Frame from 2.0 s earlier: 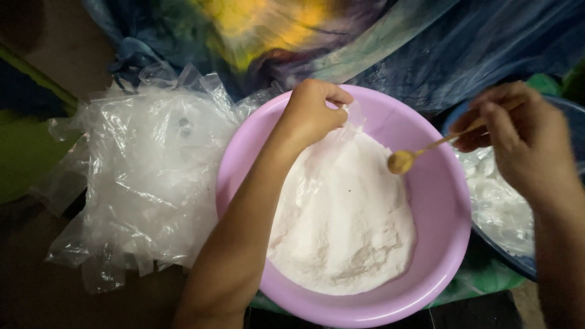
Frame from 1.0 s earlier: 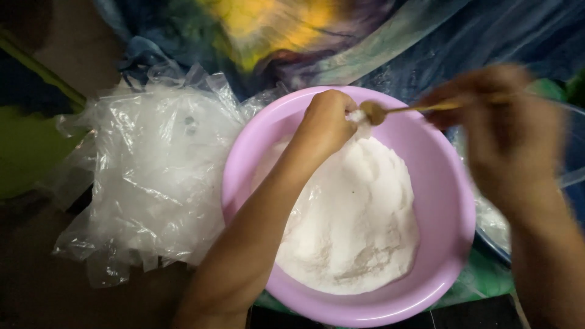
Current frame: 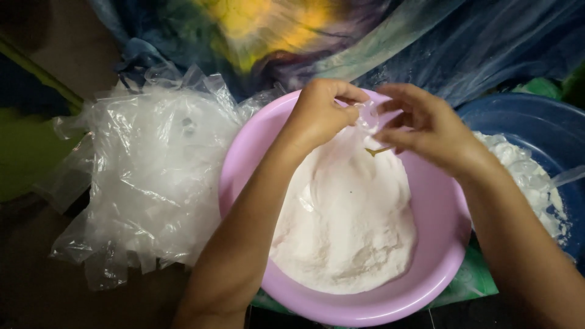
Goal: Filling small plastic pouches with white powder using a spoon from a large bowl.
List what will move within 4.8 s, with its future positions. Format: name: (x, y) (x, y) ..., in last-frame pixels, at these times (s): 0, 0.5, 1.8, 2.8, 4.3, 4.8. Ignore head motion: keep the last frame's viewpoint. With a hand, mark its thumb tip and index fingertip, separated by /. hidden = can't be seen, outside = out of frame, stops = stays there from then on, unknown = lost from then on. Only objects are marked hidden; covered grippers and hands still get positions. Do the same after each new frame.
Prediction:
small clear plastic pouch: (352, 135) (370, 105) (395, 115) (358, 83) hidden hidden
left hand: (353, 112)/(371, 105) (392, 135)/(395, 124) (375, 121)/(363, 118) (363, 79)/(360, 70) (187, 73)/(177, 54) (130, 68)/(107, 48)
right hand: (381, 138)/(377, 91) (389, 46)/(401, 47) (452, 113)/(422, 111) (361, 106)/(371, 100) unknown

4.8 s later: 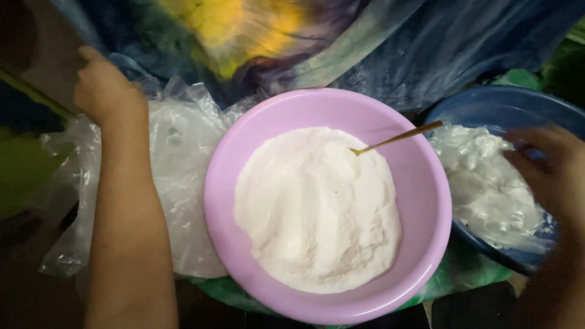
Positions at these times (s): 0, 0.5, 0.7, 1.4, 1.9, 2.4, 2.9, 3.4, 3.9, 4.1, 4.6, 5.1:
long gold spoon: (396, 139) (375, 139) (398, 134) (431, 152) (466, 152) (432, 160) (415, 131) (411, 169) (484, 136) (463, 117) (458, 104) (393, 144)
small clear plastic pouch: hidden (135, 33) (200, 76) (345, 172) (359, 176) (348, 186) (340, 177) (339, 136) (355, 143) (360, 145) (345, 146) (344, 130)
left hand: (118, 80)/(94, 61) outside/(58, 17) (232, 104)/(239, 108) (328, 152)/(341, 159) (358, 160)/(369, 146) (359, 164)/(368, 155) (362, 155)/(364, 133) (345, 110)/(352, 83) (364, 141)/(368, 113) (369, 142)/(372, 112) (346, 128)/(352, 100) (353, 85)/(357, 81)
right hand: (503, 156)/(503, 138) (383, 133)/(375, 126) (415, 119)/(406, 116) (485, 135)/(486, 134) (548, 145)/(552, 143) (465, 154)/(464, 151) (463, 133)/(441, 118) (437, 149)/(438, 144) (558, 119)/(546, 134) (579, 140)/(533, 95) (551, 82)/(512, 84) (414, 122)/(433, 71)

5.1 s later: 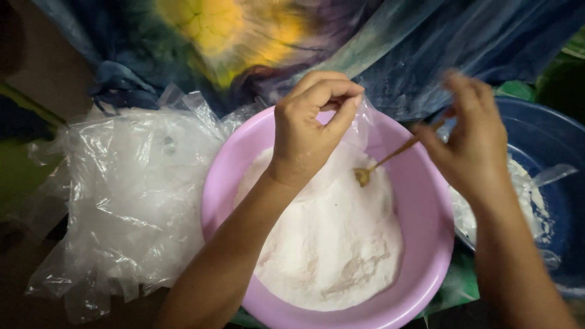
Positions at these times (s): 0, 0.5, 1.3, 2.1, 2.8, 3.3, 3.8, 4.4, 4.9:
small clear plastic pouch: (349, 142) (379, 109) (337, 166) (355, 141) (362, 128) (369, 115) (364, 139) (371, 136) hidden
left hand: (358, 96)/(362, 92) (379, 161)/(379, 167) (353, 148)/(343, 163) (340, 121)/(341, 116) (349, 132)/(361, 114) (359, 127)/(364, 114) (374, 126)/(372, 138) (371, 150)/(367, 124) (348, 120)/(331, 89)
right hand: (416, 132)/(435, 80) (422, 28)/(429, 39) (369, 164)/(355, 107) (375, 161)/(370, 168) (384, 112)/(382, 102) (359, 137)/(368, 138) (371, 135)/(375, 133) (376, 130)/(381, 129) (514, 153)/(529, 142)

